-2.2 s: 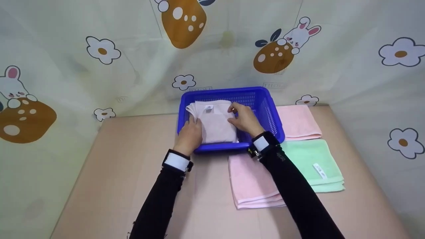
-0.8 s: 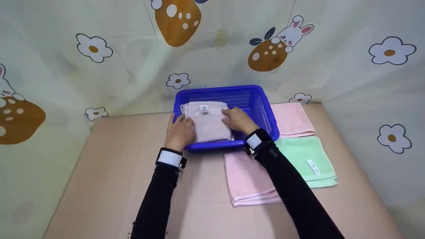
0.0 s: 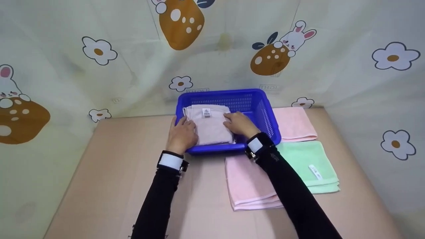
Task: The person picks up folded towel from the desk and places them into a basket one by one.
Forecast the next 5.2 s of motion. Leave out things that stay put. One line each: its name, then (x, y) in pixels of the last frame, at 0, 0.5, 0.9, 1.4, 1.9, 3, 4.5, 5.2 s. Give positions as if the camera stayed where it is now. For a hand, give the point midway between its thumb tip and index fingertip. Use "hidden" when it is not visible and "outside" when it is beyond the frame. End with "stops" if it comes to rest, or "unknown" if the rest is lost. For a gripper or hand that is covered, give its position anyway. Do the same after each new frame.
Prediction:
folded pink towel: (252, 182) (252, 182) (252, 182) (252, 182) (252, 182) (255, 181) (242, 189) (240, 183)
left hand: (191, 131) (192, 131) (193, 129) (194, 127) (208, 122) (229, 182) (215, 189) (211, 185)
right hand: (221, 120) (221, 120) (221, 119) (222, 118) (233, 111) (268, 168) (253, 179) (253, 169)

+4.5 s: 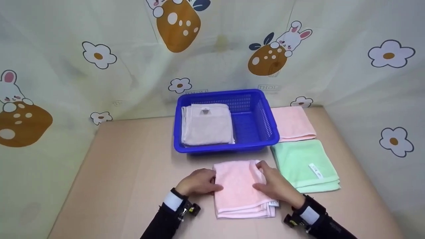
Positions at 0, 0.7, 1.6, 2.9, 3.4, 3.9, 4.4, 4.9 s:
folded pink towel: (242, 189) (239, 182) (229, 151) (208, 121) stops
left hand: (215, 189) (211, 185) (201, 153) (190, 129) (188, 135) stops
right hand: (252, 179) (252, 169) (249, 147) (221, 119) (221, 124) stops

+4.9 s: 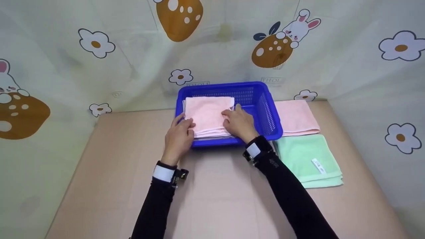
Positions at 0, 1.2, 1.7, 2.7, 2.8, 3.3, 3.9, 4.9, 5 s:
folded green towel: (307, 161) (307, 161) (307, 161) (277, 173) (273, 174) (254, 176) (246, 180) (241, 184) (240, 183)
left hand: (190, 128) (193, 128) (193, 128) (193, 128) (193, 128) (197, 131) (198, 134) (212, 172) (212, 171)
right hand: (221, 118) (273, 117) (317, 135) (282, 156) (278, 157) (262, 157) (254, 156) (247, 164) (247, 164)

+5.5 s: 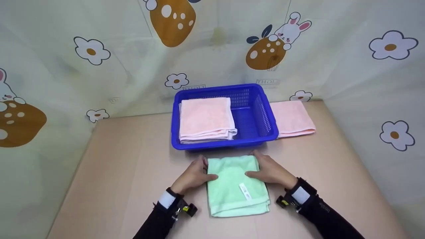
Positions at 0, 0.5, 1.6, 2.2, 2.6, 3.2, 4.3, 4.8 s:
folded green towel: (236, 185) (236, 186) (229, 160) (217, 130) (211, 117) (209, 113) (207, 116) (208, 117)
left hand: (210, 174) (209, 173) (196, 152) (185, 121) (187, 108) (186, 105) (188, 117) (189, 116)
right hand: (245, 167) (244, 167) (246, 145) (233, 113) (224, 100) (221, 94) (219, 106) (220, 109)

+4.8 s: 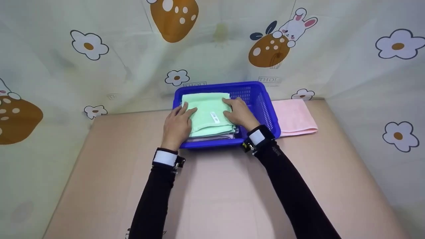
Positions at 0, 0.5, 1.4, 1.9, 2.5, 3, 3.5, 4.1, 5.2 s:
folded pink towel: (294, 118) (294, 118) (294, 118) (294, 118) (292, 119) (295, 127) (305, 149) (295, 169) (232, 178)
right hand: (221, 107) (220, 105) (274, 96) (313, 102) (305, 119) (311, 128) (323, 149) (315, 169) (252, 179)

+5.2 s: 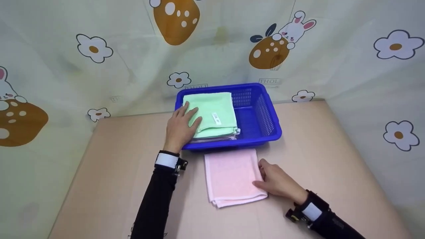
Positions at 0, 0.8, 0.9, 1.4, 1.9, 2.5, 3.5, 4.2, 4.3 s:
left hand: (197, 115) (182, 129) (181, 140) (199, 177) (208, 185) (212, 176) (212, 178) (204, 172) (204, 171)
right hand: (254, 179) (249, 181) (249, 180) (248, 172) (251, 177) (251, 177) (253, 177) (254, 171) (253, 169)

